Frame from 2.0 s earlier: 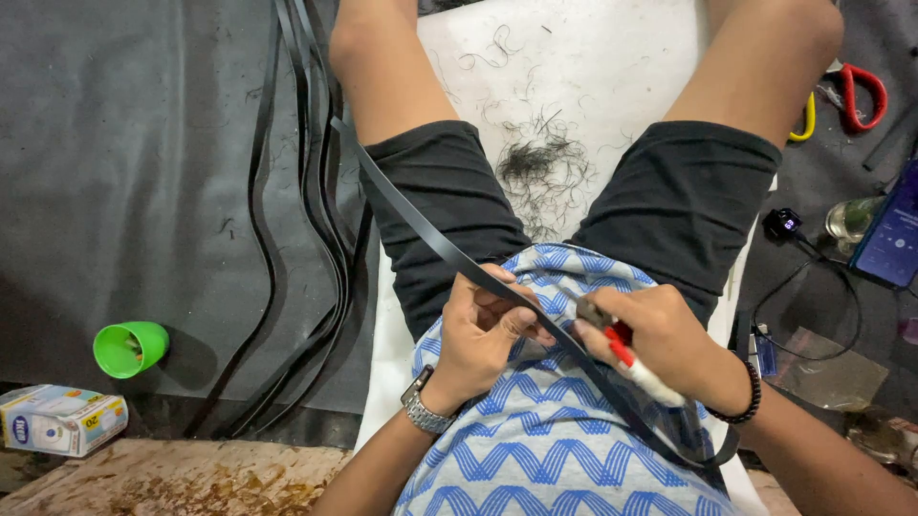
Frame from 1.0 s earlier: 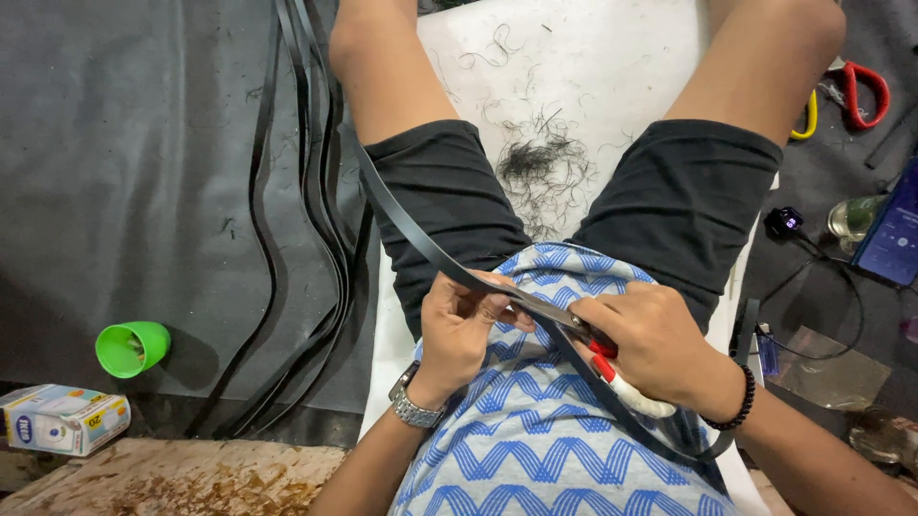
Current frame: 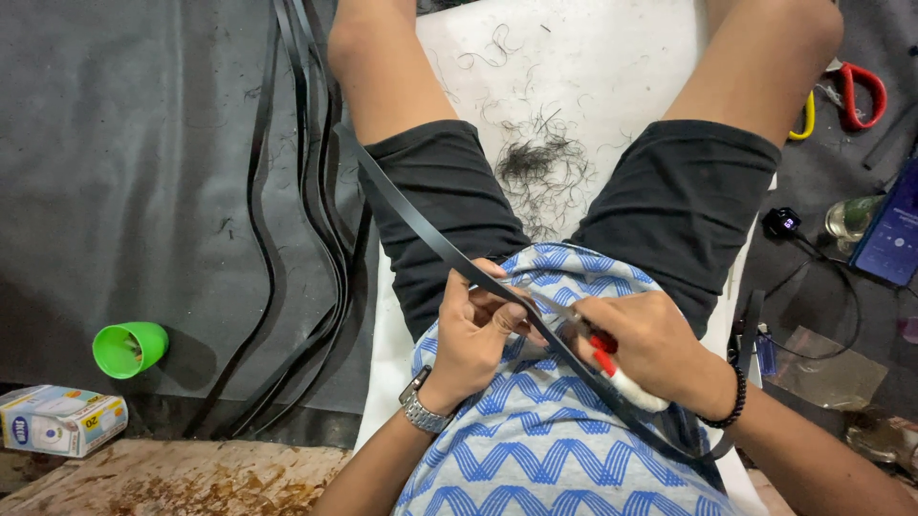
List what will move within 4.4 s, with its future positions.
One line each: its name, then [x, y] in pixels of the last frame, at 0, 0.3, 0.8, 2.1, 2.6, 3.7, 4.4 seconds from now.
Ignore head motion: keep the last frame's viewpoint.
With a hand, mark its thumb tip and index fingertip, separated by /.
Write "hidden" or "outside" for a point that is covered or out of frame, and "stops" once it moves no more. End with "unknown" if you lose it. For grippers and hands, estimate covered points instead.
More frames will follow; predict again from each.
long black leather strap: [559, 347] [551, 325] [565, 342] [577, 353] [579, 344] [582, 367] [589, 367]
left hand: [524, 305]/[506, 273] [528, 305]/[509, 270] [482, 271]/[481, 261] [535, 297]/[531, 292] [534, 299]/[534, 292] [500, 280]/[502, 281] [519, 292]/[523, 291]
right hand: [574, 341]/[578, 333] [569, 334]/[567, 326] [578, 339]/[577, 312] [579, 328]/[584, 314] [565, 332]/[564, 321] [576, 336]/[579, 320] [565, 327]/[566, 318]

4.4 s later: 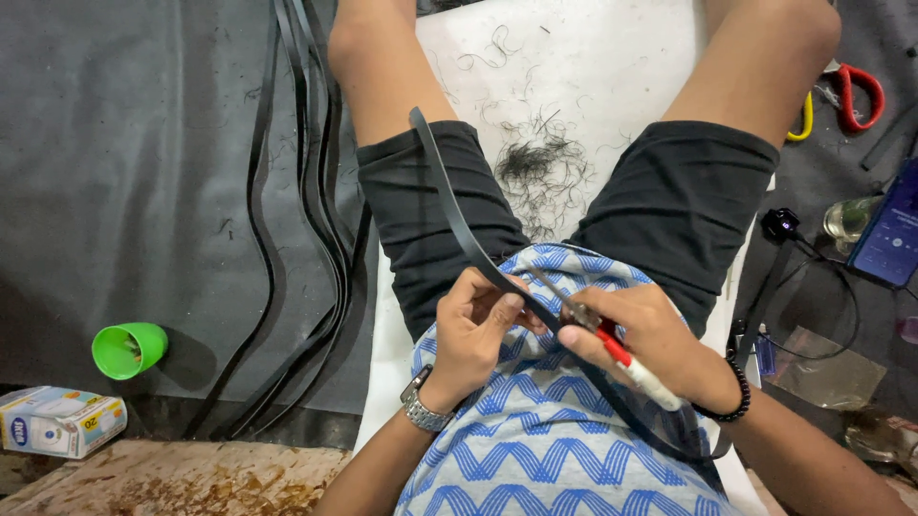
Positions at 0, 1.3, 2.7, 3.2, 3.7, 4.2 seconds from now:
left hand: [518, 292]/[522, 291] [509, 288]/[512, 282] [485, 272]/[490, 269] [497, 282]/[504, 279] [480, 271]/[488, 267] [495, 279]/[500, 275]

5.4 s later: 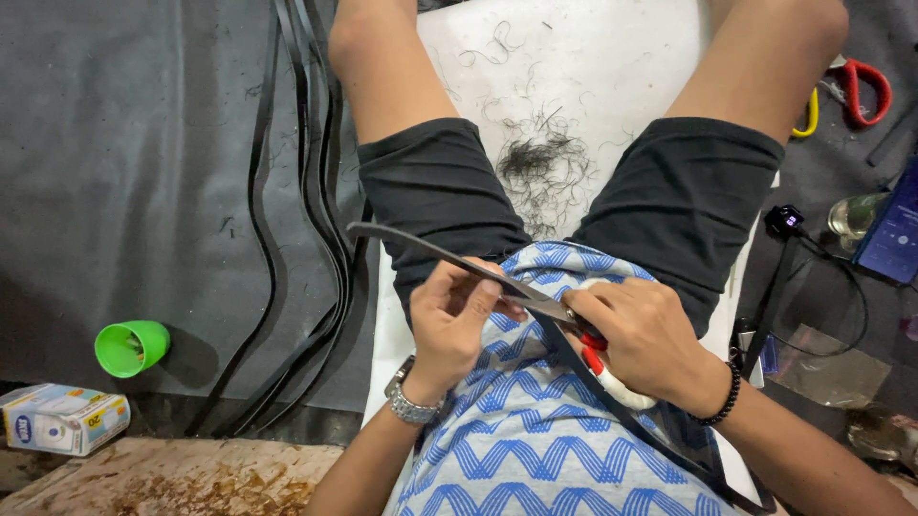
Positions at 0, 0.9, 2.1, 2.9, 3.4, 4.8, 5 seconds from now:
long black leather strap: [588, 377] [592, 379] [603, 377] [600, 387] [609, 387] stops
red scissors with white-wrapped handles: [585, 330] [587, 327] [606, 334] [589, 330] [613, 326] [592, 326] [592, 325]
left hand: [495, 277]/[499, 277] [507, 288]/[511, 285] [476, 266]/[485, 269] [513, 285]/[515, 292] [531, 297]/[533, 304] [511, 285]/[522, 283] [525, 296]/[535, 293]

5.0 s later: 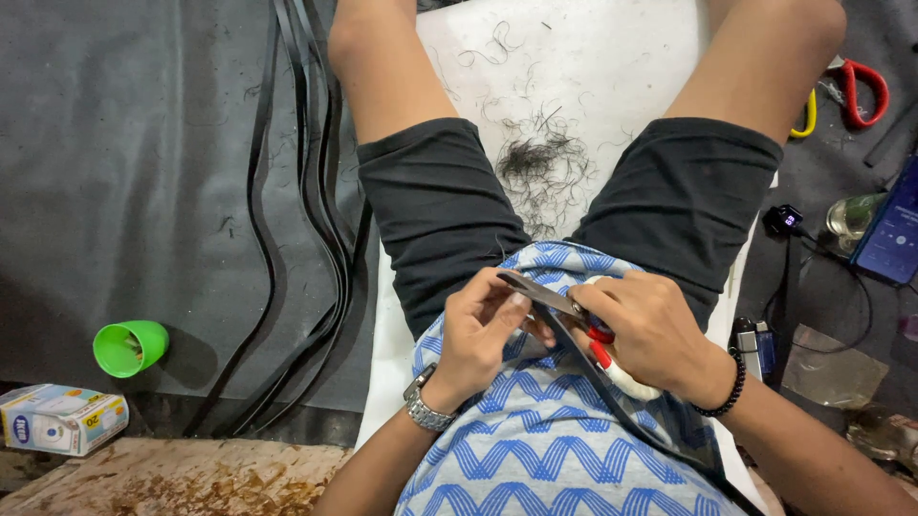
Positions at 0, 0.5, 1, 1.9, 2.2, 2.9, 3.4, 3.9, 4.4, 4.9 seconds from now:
long black leather strap: [605, 393] [603, 393] [606, 395] [610, 391] [617, 386] [623, 391] [622, 394] [623, 380] [576, 330] [579, 331]
red scissors with white-wrapped handles: [591, 325] [607, 324] [601, 323] [656, 239] [666, 232] [678, 238] stops
left hand: [524, 297]/[534, 294] [530, 298]/[539, 302] [500, 279]/[510, 283] [501, 286]/[508, 280] [500, 291]/[506, 282] [501, 276]/[503, 268] [537, 293]/[534, 287] [402, 235]/[408, 232] [334, 223]/[337, 221] [273, 219]/[277, 214]
right hand: [573, 323]/[575, 305] [570, 317]/[568, 302] [573, 319]/[583, 296] [635, 244]/[669, 228] [656, 247]/[670, 212] [568, 321]/[550, 341] [532, 282]/[544, 332] [571, 338]/[562, 344] [591, 347]/[585, 344] [599, 343]/[587, 348]

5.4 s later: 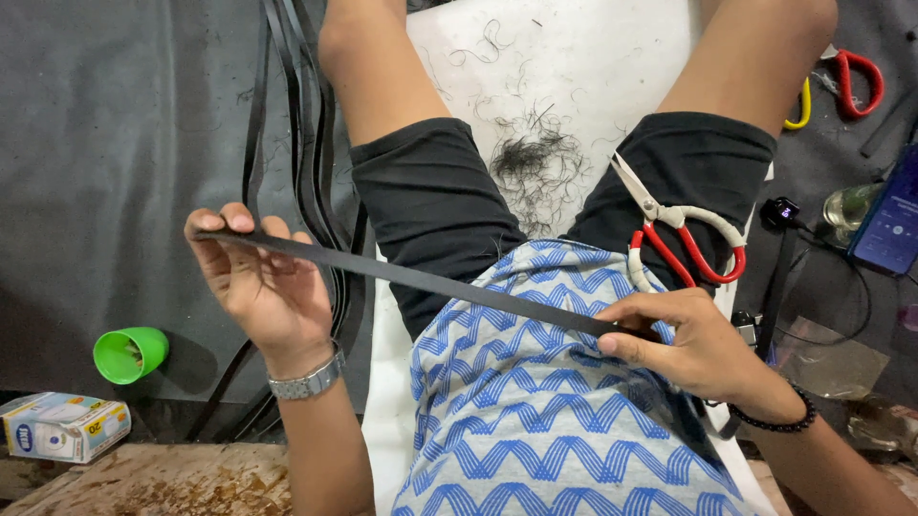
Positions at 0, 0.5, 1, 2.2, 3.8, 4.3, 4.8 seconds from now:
long black leather strap: [574, 321] [571, 294] [571, 294] [611, 262] [640, 300] [620, 214] [449, 89]
left hand: [252, 236]/[222, 232] [210, 253]/[231, 236] [245, 251]/[223, 253] [361, 224]/[357, 240] [348, 287]/[359, 283] [363, 304]/[370, 302] [478, 234]/[470, 223]
right hand: [602, 347]/[593, 325] [609, 324]/[606, 308] [616, 322]/[613, 301] [722, 274]/[723, 315] unknown

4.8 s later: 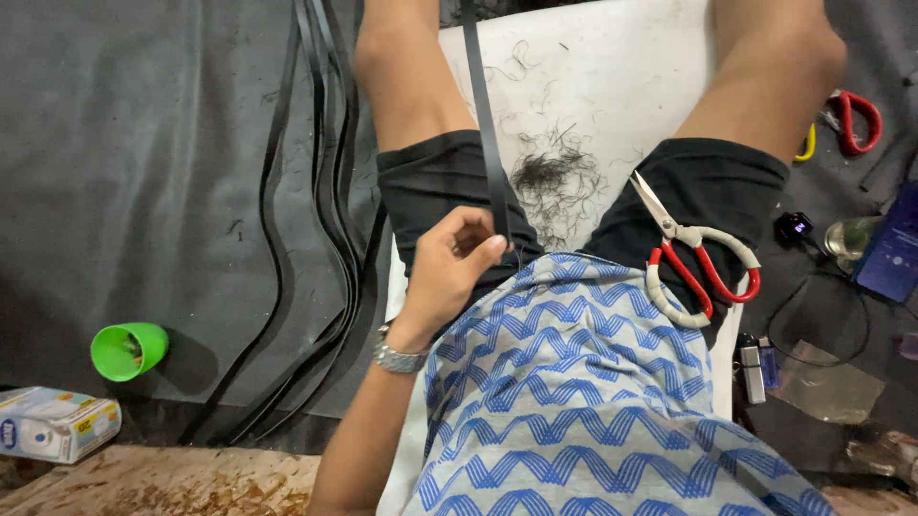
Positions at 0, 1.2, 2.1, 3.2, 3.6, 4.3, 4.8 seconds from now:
long black leather strap: [480, 100] [467, 128] [469, 141] [479, 144] [472, 161] [478, 167] [483, 171]
red scissors with white-wrapped handles: [688, 251] [682, 243] [617, 335] [617, 340] stops
left hand: [506, 240]/[497, 229] [529, 264]/[527, 247] [558, 292]/[537, 269] [572, 310]/[555, 283] [531, 276]/[525, 265] [546, 283]/[544, 278] [552, 294]/[549, 288]
right hand: [685, 22]/outside [679, 278]/[702, 226] [587, 358]/[600, 305] [590, 347]/[602, 321] [589, 354]/[602, 323] stops

